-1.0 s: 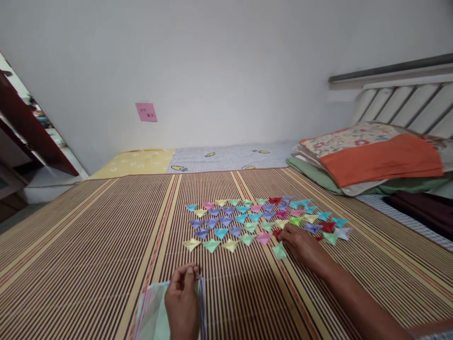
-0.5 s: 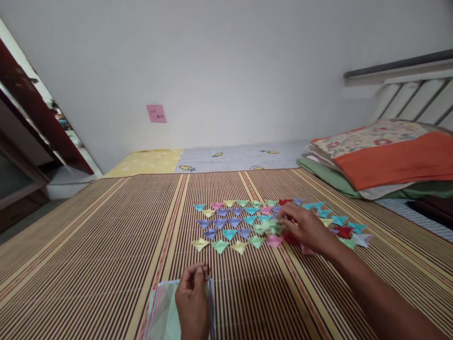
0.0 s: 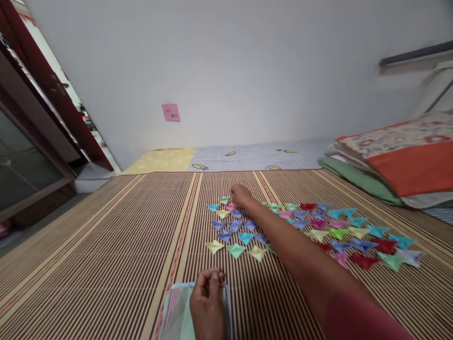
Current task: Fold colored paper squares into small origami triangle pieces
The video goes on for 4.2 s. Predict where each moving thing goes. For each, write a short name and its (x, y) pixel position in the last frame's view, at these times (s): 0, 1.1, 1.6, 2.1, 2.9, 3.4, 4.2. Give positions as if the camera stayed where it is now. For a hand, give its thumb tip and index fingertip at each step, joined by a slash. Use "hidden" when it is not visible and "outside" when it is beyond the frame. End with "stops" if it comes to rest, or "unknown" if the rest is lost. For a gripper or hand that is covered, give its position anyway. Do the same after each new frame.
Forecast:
right hand: (228, 196)/(229, 191) (231, 198)/(231, 193) (232, 204)/(232, 199) unknown

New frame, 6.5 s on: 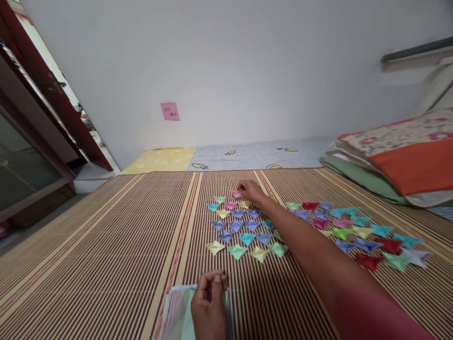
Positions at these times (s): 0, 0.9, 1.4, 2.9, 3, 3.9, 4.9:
red origami piece: (369, 262) (369, 262) (369, 262) (366, 257) (366, 257) (302, 204) (252, 195)

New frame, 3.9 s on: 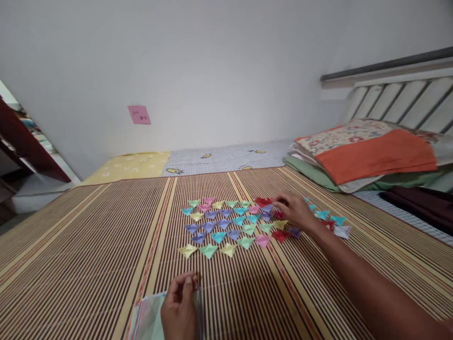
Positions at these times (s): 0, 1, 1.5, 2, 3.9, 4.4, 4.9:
red origami piece: (263, 201) (225, 198) stops
light green origami piece: (327, 235) (327, 235) (327, 235) (327, 235) (247, 191) (237, 197) (237, 197)
right hand: (274, 202)/(273, 205) (237, 187)/(238, 185) (387, 227)/(381, 234) (363, 223)/(354, 222) (250, 192)/(250, 188) (238, 194)/(238, 189) (240, 193)/(242, 189)

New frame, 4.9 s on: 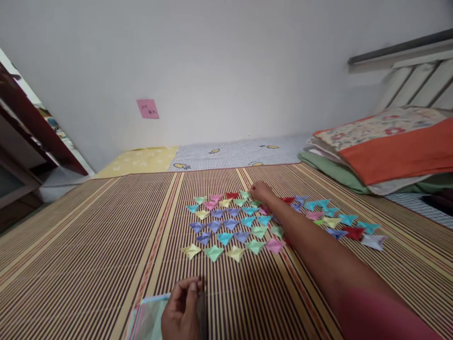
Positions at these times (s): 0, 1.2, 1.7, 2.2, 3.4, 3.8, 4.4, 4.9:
pale lavender origami piece: (373, 242) (373, 242) (373, 242) (378, 242) (273, 191) (258, 196) stops
left hand: (197, 280)/(197, 282) (195, 280)/(195, 280) (197, 278)/(194, 277) (197, 278)/(194, 278) (197, 279)/(195, 281) (197, 280)/(196, 282) (195, 293)/(197, 287) outside
right hand: (248, 190)/(251, 186) (288, 189)/(286, 191) (402, 225)/(402, 225) (388, 236)/(388, 234) (278, 189)/(280, 186) (261, 188)/(264, 184) (265, 235)/(262, 241) outside

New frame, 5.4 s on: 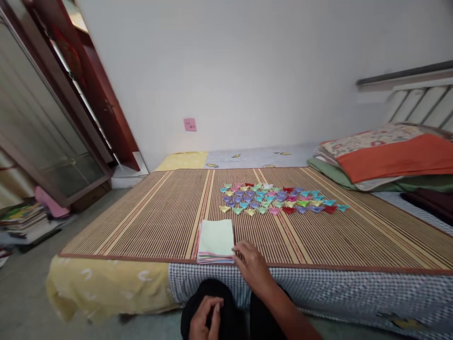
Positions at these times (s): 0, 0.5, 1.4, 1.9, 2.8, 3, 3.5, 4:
light green paper square: (216, 237) (217, 233) (230, 264) (242, 279) (254, 307) (255, 297) (255, 296) (251, 280)
left hand: (220, 303)/(225, 306) (222, 303)/(228, 309) (231, 275)/(234, 267) (235, 286)/(242, 276) (239, 286)/(242, 279) (248, 300)/(247, 283) (239, 289)/(244, 294) (242, 289)/(239, 302)
right hand: (235, 256)/(230, 255) (203, 247)/(205, 242) (241, 302)/(229, 303) (263, 276)/(255, 268) (275, 292)/(261, 285) (280, 285)/(265, 279) (282, 288)/(267, 277) (280, 289)/(281, 306)

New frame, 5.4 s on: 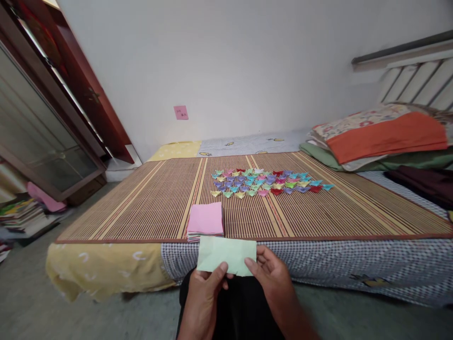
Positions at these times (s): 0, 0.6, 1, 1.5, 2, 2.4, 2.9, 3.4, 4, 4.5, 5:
light green paper square: (227, 256) (236, 251) (234, 253) (225, 254) (229, 264) (230, 255) (231, 254) (233, 261) (232, 279) (227, 254) (220, 249)
left hand: (231, 263)/(227, 269) (219, 260)/(214, 248) (216, 261)/(217, 259) (199, 259)/(190, 236) (218, 280)/(217, 262) (214, 260)/(217, 265) (221, 261)/(209, 245) (212, 253)/(221, 256) (225, 260)/(236, 270) (223, 247)/(228, 243) (222, 250)/(225, 243)
right hand: (244, 258)/(246, 253) (253, 252)/(254, 249) (258, 249)/(265, 230) (253, 264)/(244, 269) (257, 266)/(259, 270) (252, 256)/(256, 267) (252, 254)/(256, 236) (246, 256)/(248, 270) (250, 261)/(254, 264) (255, 261)/(246, 241) (244, 271)/(239, 276)

